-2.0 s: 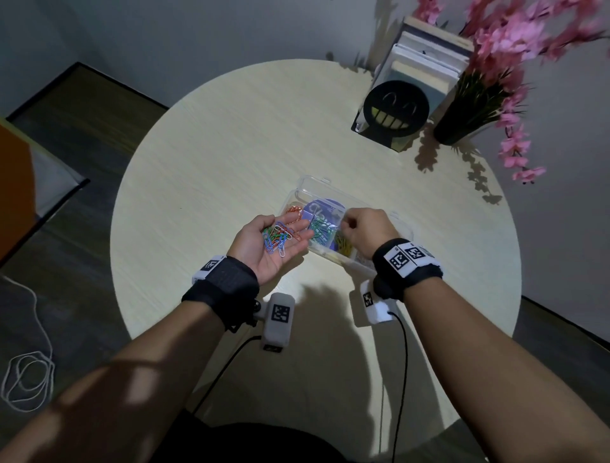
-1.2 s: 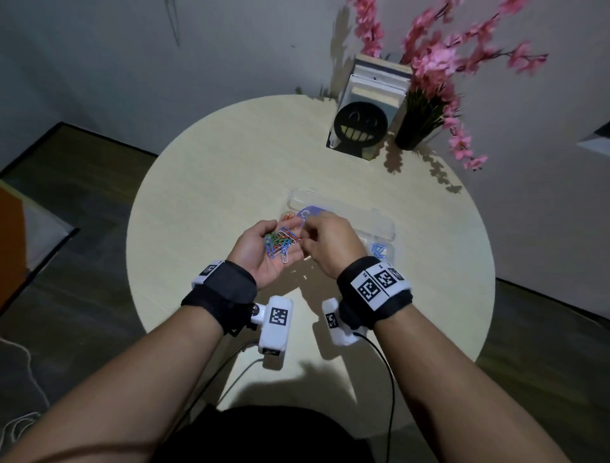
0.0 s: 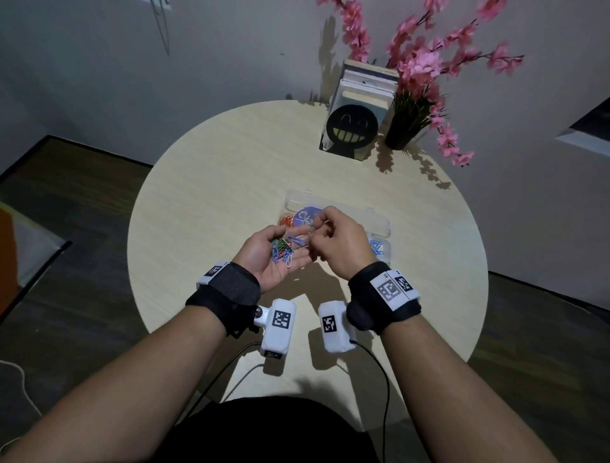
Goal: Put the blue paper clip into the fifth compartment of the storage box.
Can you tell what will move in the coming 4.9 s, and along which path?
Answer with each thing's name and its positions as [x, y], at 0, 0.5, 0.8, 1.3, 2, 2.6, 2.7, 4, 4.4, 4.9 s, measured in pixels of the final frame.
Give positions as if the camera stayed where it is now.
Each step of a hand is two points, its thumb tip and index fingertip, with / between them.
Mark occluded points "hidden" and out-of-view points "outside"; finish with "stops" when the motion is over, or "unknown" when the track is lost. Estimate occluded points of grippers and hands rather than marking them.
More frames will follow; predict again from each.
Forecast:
bunch of colored paper clips: [282, 249] [258, 243] [250, 239] [266, 238] [280, 244] [272, 246] [271, 246] [224, 248] [221, 246] [244, 241]
left hand: [286, 230]/[312, 229] [260, 225]/[283, 222] [250, 221]/[272, 217] [269, 218]/[280, 218] [292, 222]/[293, 223] [289, 229]/[289, 226] [285, 231]/[287, 227] [230, 234]/[230, 232] [226, 232]/[226, 230] [251, 224]/[253, 223]
right hand: [315, 238]/[314, 232] [321, 220]/[314, 225] [294, 214]/[287, 210] [274, 230]/[272, 229] [297, 210]/[298, 217] [293, 219]/[293, 220] [299, 216]/[297, 217] [272, 255]/[269, 247] [265, 253]/[265, 251] [277, 206]/[278, 208]

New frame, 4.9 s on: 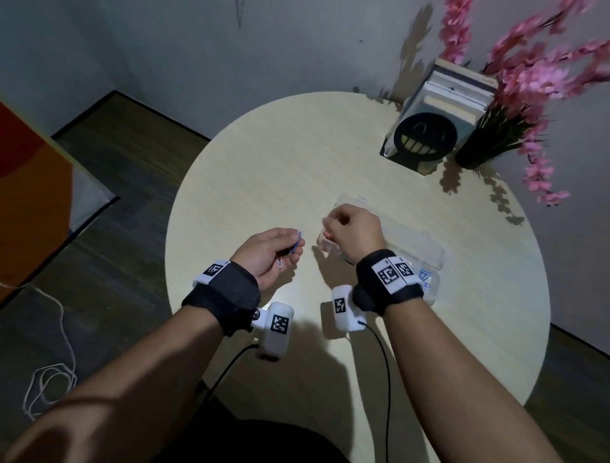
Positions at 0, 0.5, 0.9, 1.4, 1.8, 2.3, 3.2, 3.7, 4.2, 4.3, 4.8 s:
bunch of colored paper clips: [286, 252] [307, 265] [342, 262] [346, 274] [347, 270] [346, 269] [348, 274] [342, 272] [370, 279] stops
white paper clip: hidden [363, 238] [425, 254] hidden hidden hidden hidden hidden hidden hidden hidden
left hand: [297, 235]/[299, 235] [321, 247]/[326, 247] [342, 235]/[366, 250] [346, 241]/[374, 262] [347, 238]/[373, 257] [346, 235]/[377, 255] [346, 232]/[382, 254] [337, 231]/[379, 256] [360, 233]/[397, 265] [363, 234]/[397, 265] [366, 237]/[398, 259]
right hand: [328, 219]/[327, 220] [362, 241]/[365, 241] [418, 256]/[413, 253] [365, 274]/[362, 268] [370, 268]/[371, 266] [361, 267]/[362, 265] [360, 275]/[354, 266] [347, 276]/[342, 272] [443, 269]/[439, 270] [443, 276]/[439, 277] [394, 288]/[393, 281]

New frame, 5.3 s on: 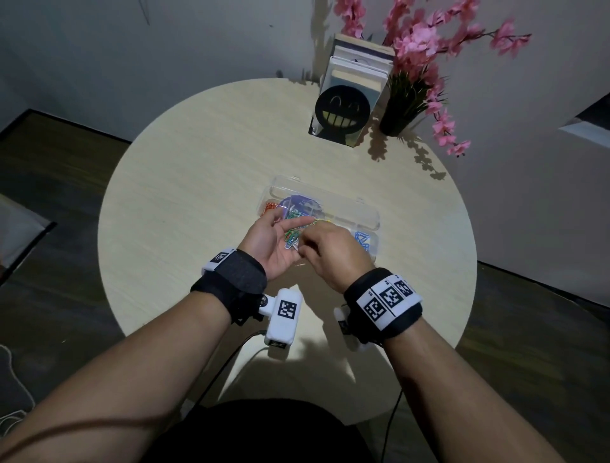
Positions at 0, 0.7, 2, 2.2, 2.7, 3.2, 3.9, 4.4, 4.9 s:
bunch of colored paper clips: [293, 240] [289, 237] [287, 232] [283, 232] [285, 232] [285, 237] [280, 238] [276, 241] [272, 239]
left hand: [284, 209]/[314, 221] [292, 223]/[298, 224] [274, 205]/[295, 218] [271, 208]/[295, 216] [277, 213]/[300, 216] [284, 231]/[301, 219] [275, 205]/[302, 218] [273, 201]/[294, 223] [275, 202]/[286, 222]
right hand: [300, 249]/[303, 252] [293, 246]/[294, 244] [316, 206]/[320, 204] [341, 213]/[344, 210] [342, 220]/[342, 221] [291, 240]/[295, 239] [288, 229]/[287, 226] [287, 240]/[288, 239] [279, 239]/[269, 232]

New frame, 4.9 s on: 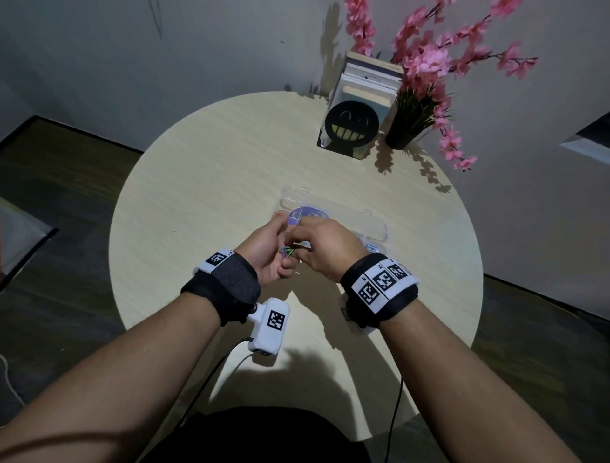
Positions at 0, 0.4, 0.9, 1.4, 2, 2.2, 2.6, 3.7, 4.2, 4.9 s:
green paper clip: [290, 252] [286, 254] [298, 239] [291, 237] [299, 222] [305, 221] hidden hidden hidden hidden
left hand: [290, 214]/[302, 234] [288, 219]/[303, 234] [293, 235]/[299, 236] [283, 242]/[290, 237] [293, 219]/[290, 222] [297, 217]/[296, 221] [280, 218]/[283, 222] [238, 197]/[276, 210] [264, 198]/[304, 217] [278, 206]/[311, 221]
right hand: [294, 252]/[284, 245] [291, 253]/[291, 251] [305, 238]/[307, 240] [298, 238]/[297, 233] [300, 232]/[302, 226] [305, 228]/[311, 223] [316, 225]/[310, 224] [263, 241]/[263, 238] [362, 242]/[360, 241] [295, 255]/[298, 255]

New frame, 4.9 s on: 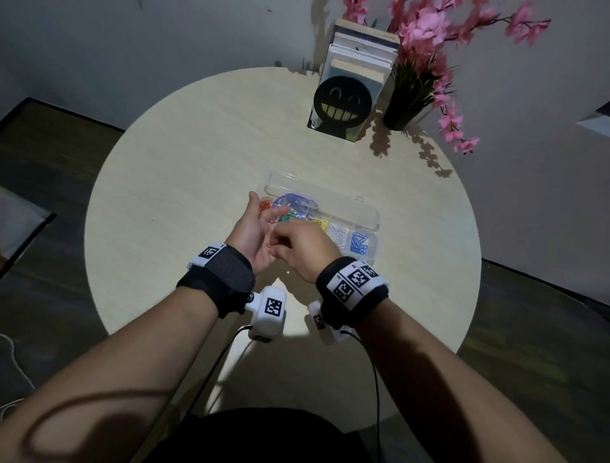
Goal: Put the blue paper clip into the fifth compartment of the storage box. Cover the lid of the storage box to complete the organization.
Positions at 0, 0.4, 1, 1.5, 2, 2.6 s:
clear plastic storage box: [320, 218] [320, 218] [312, 216] [317, 221] [315, 225] [315, 233]
left hand: [253, 194]/[292, 210] [234, 179]/[269, 197] [255, 194]/[259, 193] [265, 186]/[257, 186] [247, 169]/[260, 192] [267, 226]/[277, 207]
right hand: [271, 247]/[275, 247] [255, 230]/[251, 227] [348, 211]/[361, 201] [364, 200]/[385, 220] [412, 203]/[384, 216] [345, 259]/[352, 236]

